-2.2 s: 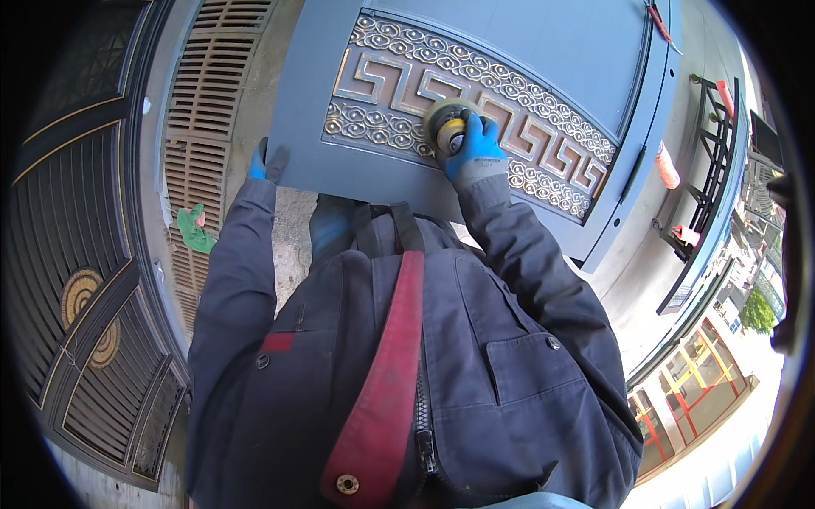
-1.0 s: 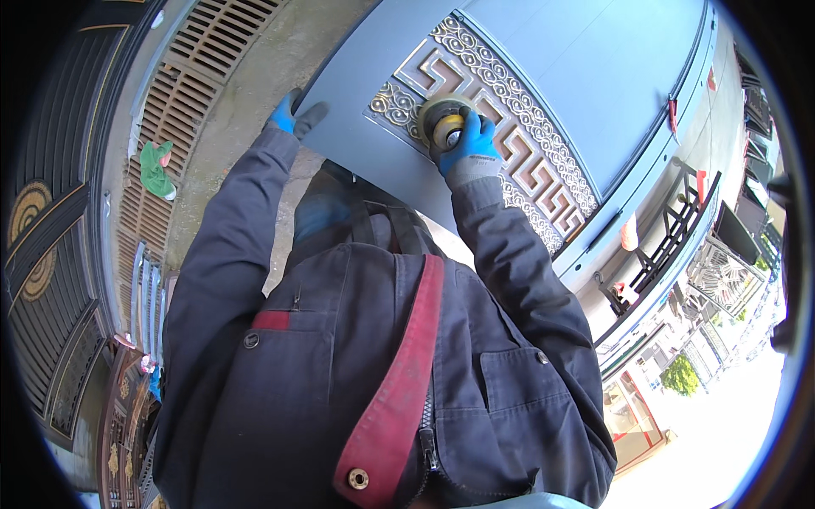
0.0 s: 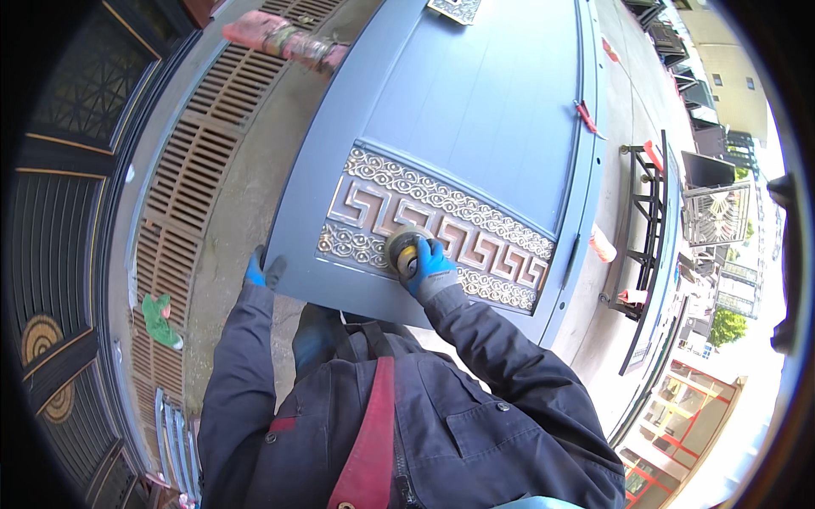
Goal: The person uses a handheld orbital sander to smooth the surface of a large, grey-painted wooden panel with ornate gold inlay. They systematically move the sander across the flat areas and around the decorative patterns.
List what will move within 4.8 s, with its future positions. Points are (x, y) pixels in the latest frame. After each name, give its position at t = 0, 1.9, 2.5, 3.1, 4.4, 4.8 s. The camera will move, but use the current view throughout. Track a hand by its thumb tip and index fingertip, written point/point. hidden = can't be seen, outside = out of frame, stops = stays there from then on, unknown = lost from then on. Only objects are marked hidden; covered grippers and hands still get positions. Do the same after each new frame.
yellow and black orbital sander: (407, 252) (460, 270) (459, 271) (471, 272) (433, 258) (443, 255)
left hand: (270, 252)/(266, 243) (262, 260)/(254, 246) (272, 262)/(252, 247) (396, 331)/(402, 312) (323, 267)/(318, 262) (320, 265)/(314, 257)
right hand: (404, 274)/(415, 241) (453, 285)/(471, 256) (452, 287)/(473, 258) (461, 287)/(485, 259) (431, 274)/(445, 241) (438, 274)/(455, 241)

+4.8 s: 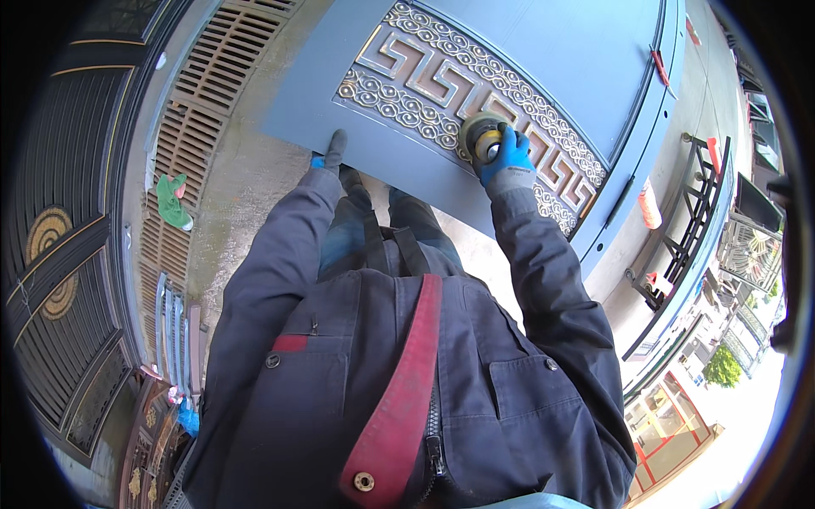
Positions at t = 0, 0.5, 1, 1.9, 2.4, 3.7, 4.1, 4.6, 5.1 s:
yellow and black orbital sander: (484, 137) (479, 139) (476, 136) (492, 142) (500, 158) (533, 179) (540, 190) stops
left hand: (342, 129)/(339, 125) (333, 127)/(332, 127) (331, 131)/(332, 127) (313, 145)/(322, 139) (322, 141)/(329, 135) (320, 139)/(320, 135) (317, 136)/(320, 134) stops
right hand: (474, 158)/(501, 124) (474, 156)/(497, 124) (469, 155)/(490, 122) (485, 162)/(509, 128) (488, 175)/(512, 141) (520, 195)/(548, 171) (530, 205)/(557, 180) stops

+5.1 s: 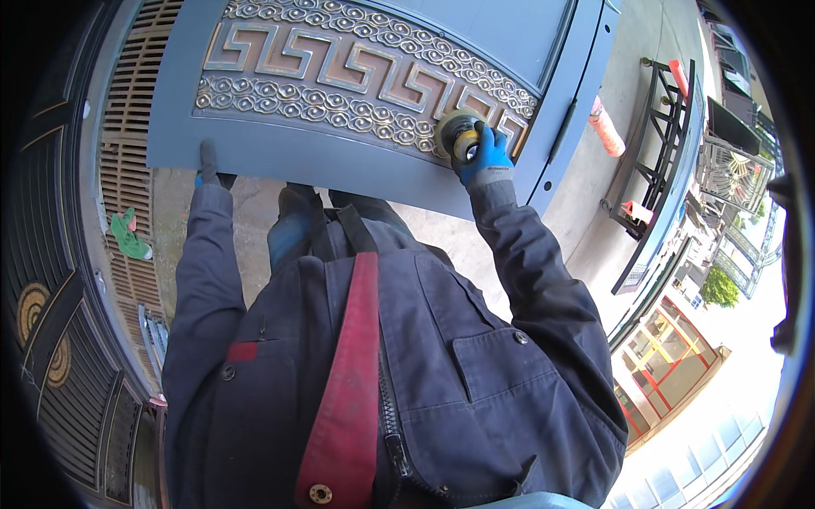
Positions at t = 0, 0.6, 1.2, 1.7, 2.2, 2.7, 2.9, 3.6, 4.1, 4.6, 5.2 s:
yellow and black orbital sander: (461, 137) (452, 136) (477, 142) (479, 142) (483, 148) (501, 147) (496, 154) (451, 132) (394, 104) (416, 103) (504, 155)
left hand: (205, 142)/(214, 139) (198, 142)/(209, 139) (204, 140)/(211, 136) (317, 148)/(311, 149) (313, 145)/(310, 138) (319, 141)/(311, 134) (318, 142)/(313, 137) (324, 145)/(314, 138) (342, 150)/(327, 144) (355, 153)/(336, 146) (329, 183)/(312, 175)
right hand: (451, 156)/(478, 123) (446, 160)/(466, 121) (467, 160)/(496, 129) (474, 159)/(496, 127) (477, 160)/(499, 128) (490, 163)/(518, 134) (489, 169)/(517, 141) (449, 151)/(472, 113) (390, 123)/(411, 79) (412, 126)/(430, 80) (499, 162)/(528, 139)

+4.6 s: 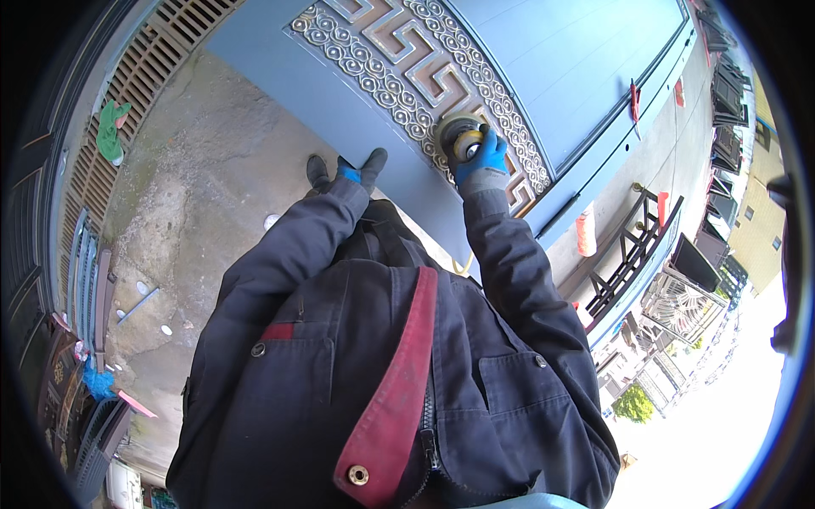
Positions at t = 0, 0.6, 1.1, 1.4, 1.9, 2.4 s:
yellow and black orbital sander: (462, 139) (515, 213) (492, 325) (470, 350) (472, 360) (521, 378)
left hand: (387, 155)/(370, 141) (351, 170)/(335, 156) (442, 259)/(457, 230) (389, 116)/(383, 77) (395, 244)/(400, 230) (463, 355)/(467, 336)
right hand: (449, 156)/(484, 126) (511, 217)/(538, 208) (499, 326)/(500, 324) (479, 353)/(476, 354) (477, 362)/(484, 361) (524, 387)/(529, 377)

